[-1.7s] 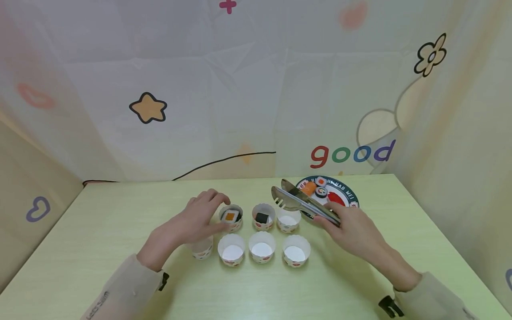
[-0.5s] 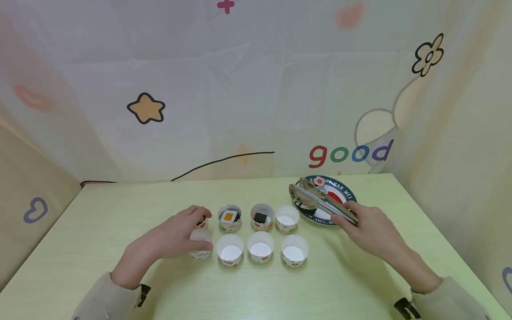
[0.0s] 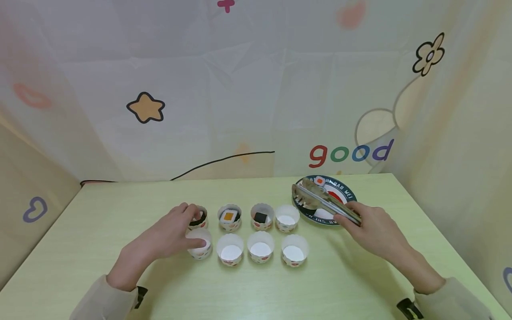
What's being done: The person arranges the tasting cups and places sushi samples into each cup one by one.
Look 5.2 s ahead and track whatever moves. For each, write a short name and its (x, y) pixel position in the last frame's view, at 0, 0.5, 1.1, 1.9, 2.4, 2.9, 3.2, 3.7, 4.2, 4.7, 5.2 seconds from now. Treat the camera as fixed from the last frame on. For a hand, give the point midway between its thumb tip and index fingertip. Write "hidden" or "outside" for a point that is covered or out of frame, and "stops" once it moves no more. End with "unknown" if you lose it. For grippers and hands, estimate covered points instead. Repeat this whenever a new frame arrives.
metal tongs: (325, 202) (328, 201) (329, 201) (334, 201) (337, 201) (340, 201) (344, 202) (356, 202) (356, 205) (355, 206) (351, 204)
left hand: (210, 226) (208, 234) (211, 238) (207, 242) stops
right hand: (334, 210) (338, 211) (339, 211) (343, 210) (345, 210) (347, 210) (352, 210) (363, 210) (364, 216) (364, 219) (358, 216)

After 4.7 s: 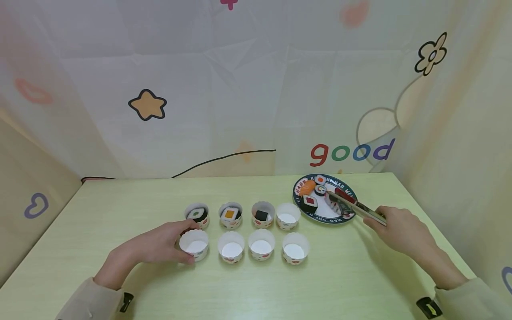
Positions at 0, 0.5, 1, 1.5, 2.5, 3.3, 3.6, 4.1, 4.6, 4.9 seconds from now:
metal tongs: (355, 205) (352, 203) (344, 201) (338, 203) (324, 205) (318, 209) (315, 211) (307, 213) (298, 214) (292, 216)
red-topped nigiri sushi: (338, 200) (335, 195) (325, 192) (318, 193) (302, 196) (295, 199) (291, 201) (283, 203) (274, 205) (267, 208)
right hand: (364, 218) (358, 215) (352, 213) (347, 214) (336, 217) (331, 221) (328, 222) (321, 223) (313, 224) (307, 225)

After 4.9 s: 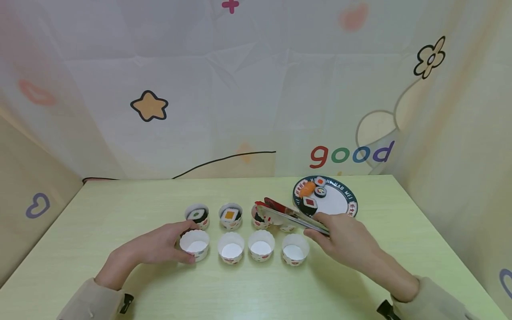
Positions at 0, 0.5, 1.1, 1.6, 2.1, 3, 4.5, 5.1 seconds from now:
metal tongs: (291, 217) (284, 217) (273, 216) (258, 220) (246, 227) (229, 234) (221, 240) (223, 240)
red-topped nigiri sushi: (267, 209) (260, 209) (249, 209) (234, 214) (220, 222) (204, 230) (196, 238) (194, 246)
right hand: (307, 226) (301, 226) (291, 226) (279, 229) (266, 233) (252, 238) (245, 241) (246, 242)

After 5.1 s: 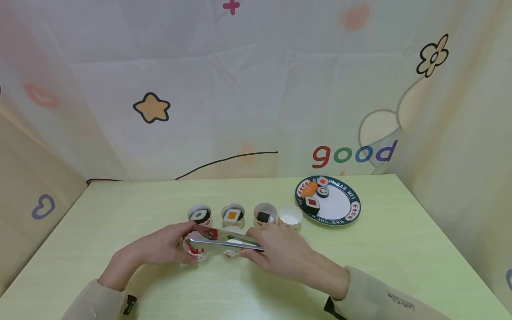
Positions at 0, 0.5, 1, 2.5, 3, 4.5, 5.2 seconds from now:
metal tongs: (226, 240) (234, 236) (245, 232) (255, 226) (255, 226) (275, 216) (283, 213)
left hand: (210, 242) (210, 240) (213, 244) (221, 239) (224, 238) (238, 234) (241, 234)
right hand: (248, 243) (256, 240) (263, 235) (274, 231) (274, 232) (290, 224) (299, 221)

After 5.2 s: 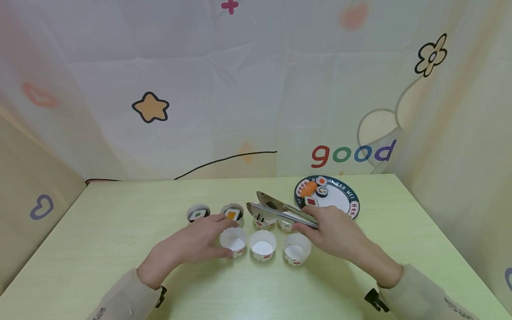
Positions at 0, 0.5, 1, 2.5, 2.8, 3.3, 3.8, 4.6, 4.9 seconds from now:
metal tongs: (282, 212) (289, 210) (291, 209) (301, 203) (303, 202) (305, 201) stops
right hand: (298, 221) (301, 216) (304, 214) (312, 209) (314, 208) stops

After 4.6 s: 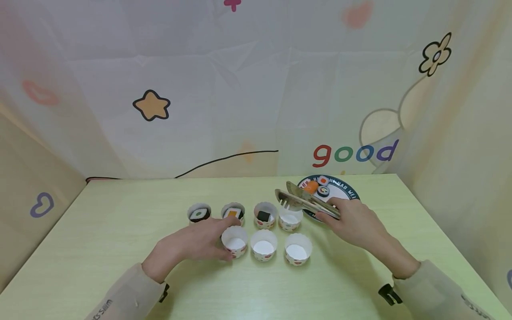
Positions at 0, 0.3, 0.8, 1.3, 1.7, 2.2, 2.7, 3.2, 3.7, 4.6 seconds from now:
metal tongs: (308, 202) (309, 201) (316, 199) (326, 198) (331, 200) (334, 202) (336, 205) (335, 206) (332, 203) (320, 213)
square sushi roll with red center: (313, 206) (313, 206) (313, 206) (313, 206) (313, 206) (313, 206) (313, 206) (313, 206) (309, 198) (293, 209)
right hand: (318, 209) (319, 208) (326, 210) (335, 209) (341, 210) (344, 209) (347, 213) (345, 212) (341, 212) (333, 221)

